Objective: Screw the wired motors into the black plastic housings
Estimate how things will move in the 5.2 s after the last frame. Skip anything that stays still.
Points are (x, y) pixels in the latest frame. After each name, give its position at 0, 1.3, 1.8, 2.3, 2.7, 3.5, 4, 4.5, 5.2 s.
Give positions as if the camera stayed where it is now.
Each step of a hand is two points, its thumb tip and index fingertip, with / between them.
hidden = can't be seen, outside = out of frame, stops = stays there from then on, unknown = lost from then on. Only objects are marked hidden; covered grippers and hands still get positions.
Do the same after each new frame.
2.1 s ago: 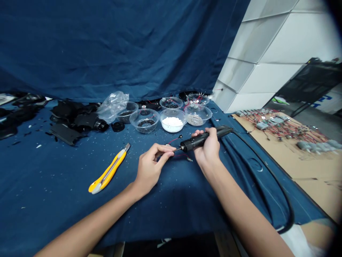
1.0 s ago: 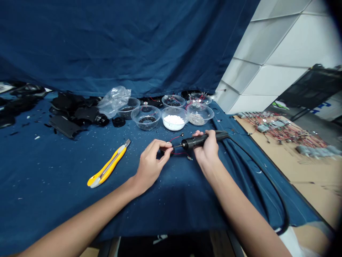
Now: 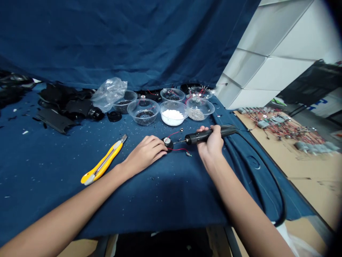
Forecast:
black corded electric screwdriver: (209, 134) (217, 129) (213, 121) (187, 107) (189, 107) (206, 131) stops
left hand: (166, 153)/(167, 150) (169, 152)/(170, 149) (169, 152)/(170, 149) (168, 152)/(170, 149) (169, 152)/(169, 149) (166, 150)/(168, 150) (166, 149)/(168, 150) (151, 137)/(151, 137) (57, 112)/(44, 114)
right hand: (211, 125)/(212, 128) (212, 122)/(218, 124) (196, 118)/(209, 117) (166, 121)/(179, 103) (167, 120)/(179, 103) (203, 128)/(209, 125) (171, 143)/(179, 127) (182, 147)/(188, 134) (166, 144)/(170, 138)

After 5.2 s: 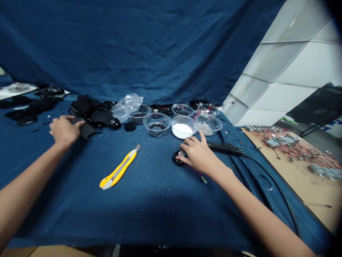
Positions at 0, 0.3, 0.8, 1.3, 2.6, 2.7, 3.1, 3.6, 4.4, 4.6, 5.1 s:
black corded electric screwdriver: (220, 148) (220, 148) (220, 148) (220, 148) (220, 148) (220, 148) (218, 148) (225, 144) (243, 143) (243, 143) (237, 147)
wired motor in round black holder: (178, 158) (180, 158) (180, 165) (180, 164) hidden hidden (166, 155) (167, 160) stops
flat black plastic housing: (85, 129) (63, 123) (152, 164) (157, 157) (179, 166) (180, 167) (183, 164) (180, 165) (184, 163) stops
left hand: (86, 120)/(75, 121) (72, 122)/(61, 121) (137, 171)/(140, 176) (161, 165)/(162, 156) (179, 166)/(188, 164) (181, 165)/(186, 164) (171, 154)/(163, 151) (173, 173)/(174, 151) (141, 117)/(140, 117) (142, 118)/(140, 119) (144, 107)/(142, 108)
right hand: (178, 156)/(182, 151) (179, 159)/(182, 155) (182, 166)/(180, 161) (182, 165)/(180, 159) (179, 176)/(178, 163) (182, 171)/(181, 157) (214, 143)/(209, 150) (219, 140)/(218, 142) (239, 135)/(244, 131) (240, 134)/(245, 133) (236, 138)/(238, 141)

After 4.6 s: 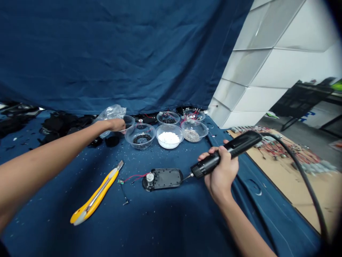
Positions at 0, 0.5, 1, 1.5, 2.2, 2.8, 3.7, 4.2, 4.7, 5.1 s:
black corded electric screwdriver: (224, 154) (220, 158) (206, 163) (204, 164) (213, 163) (215, 159) (184, 141) (169, 144) (175, 142) (173, 142)
wired motor in round black holder: (150, 179) (150, 179) hidden hidden (150, 179) (162, 181) stops
flat black plastic housing: (164, 178) (164, 178) (164, 178) (164, 178) (164, 182) (175, 183) (173, 184) (173, 185) (174, 183) (175, 182)
left hand: (126, 131)/(123, 133) (126, 120)/(123, 122) (173, 183)/(172, 182) (172, 182)/(170, 182) (163, 193)/(160, 164) (167, 194)/(168, 173) stops
right hand: (221, 146)/(227, 143) (218, 149)/(221, 150) (207, 153)/(207, 155) (205, 154)/(205, 155) (214, 154)/(215, 156) (209, 154)/(216, 153) (174, 148)/(186, 145) (148, 161)/(160, 149) (159, 159)/(161, 150) (158, 156)/(164, 151)

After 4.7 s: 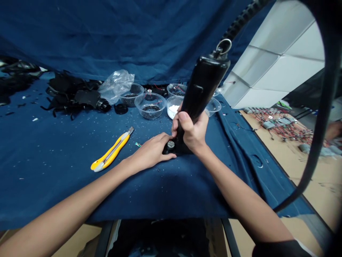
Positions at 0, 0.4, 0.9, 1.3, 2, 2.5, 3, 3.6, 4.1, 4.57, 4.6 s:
black corded electric screwdriver: (198, 96) (195, 96) (191, 96) (213, 93) (213, 131) (210, 133) (209, 132) (211, 129) (241, 122) (225, 129) (225, 129)
wired motor in round black holder: (170, 146) (170, 146) (170, 146) (171, 146) (157, 127) (171, 150) stops
flat black plastic housing: (182, 148) (182, 148) (185, 147) (184, 146) (159, 112) (185, 151) stops
left hand: (177, 156)/(175, 137) (176, 157)/(174, 139) (176, 157)/(174, 140) (174, 159)/(173, 142) (150, 118)/(161, 124) (172, 162)/(174, 147) (133, 92)/(133, 94) (150, 116)/(152, 116) (175, 110)/(173, 113) (179, 133)/(182, 135) (179, 133)/(182, 136)
right hand: (178, 113)/(176, 110) (177, 110)/(180, 111) (174, 123)/(177, 111) (176, 130)/(181, 131) (202, 125)/(193, 132) (195, 132)/(193, 133) (207, 131)/(205, 133) (212, 124)/(207, 130) (252, 112)/(248, 116) (231, 120)/(227, 124) (231, 120)/(227, 124)

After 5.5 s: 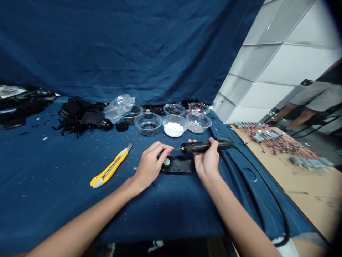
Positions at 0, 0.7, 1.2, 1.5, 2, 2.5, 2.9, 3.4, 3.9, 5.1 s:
black corded electric screwdriver: (207, 146) (207, 147) (207, 146) (208, 147) (245, 146) (251, 149) (249, 154) (248, 156) (251, 159) (249, 148)
wired motor in round black holder: (167, 163) (167, 163) (167, 163) (168, 162) (171, 160) (179, 164) (180, 163) (179, 165) (179, 168) (167, 154)
flat black plastic housing: (179, 165) (179, 165) (179, 165) (179, 165) (171, 143) (172, 145) (169, 146) (167, 148) (169, 151) (181, 148)
left hand: (169, 150)/(173, 151) (170, 150)/(171, 155) (172, 151)/(173, 155) (178, 158)/(177, 146) (174, 162)/(170, 154) (174, 161)/(178, 153) (175, 160)/(179, 155) (175, 163)/(180, 159) (174, 169)/(182, 163) (151, 133)/(150, 132)
right hand: (211, 137)/(209, 141) (210, 138)/(208, 141) (210, 138)/(208, 141) (212, 137)/(211, 141) (258, 136)/(250, 137) (276, 143)/(249, 137) (268, 147)/(248, 140) (268, 151)/(250, 143) (278, 152)/(260, 144) (260, 137)/(246, 140)

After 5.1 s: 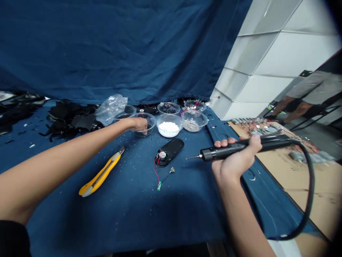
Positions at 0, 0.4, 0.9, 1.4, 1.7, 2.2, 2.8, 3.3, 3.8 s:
black corded electric screwdriver: (245, 148) (240, 147) (227, 149) (216, 151) (215, 151) (213, 152) (211, 152) (216, 151) (253, 154)
wired motor in round black holder: (162, 156) (162, 156) (162, 156) hidden hidden hidden hidden (163, 155) (176, 165)
left hand: (145, 134)/(143, 133) (146, 130)/(145, 130) (168, 142)/(167, 139) (177, 162)/(176, 164) (176, 163)/(175, 164) (175, 161)/(174, 164) (178, 161)/(177, 163) (168, 165)/(167, 154) (169, 159)/(176, 156)
right hand: (257, 136)/(242, 140) (252, 135)/(239, 141) (240, 137)/(231, 143) (230, 138)/(221, 144) (228, 138)/(219, 144) (225, 139)/(217, 145) (222, 139)/(214, 145) (230, 138)/(220, 145) (272, 148)/(250, 145)

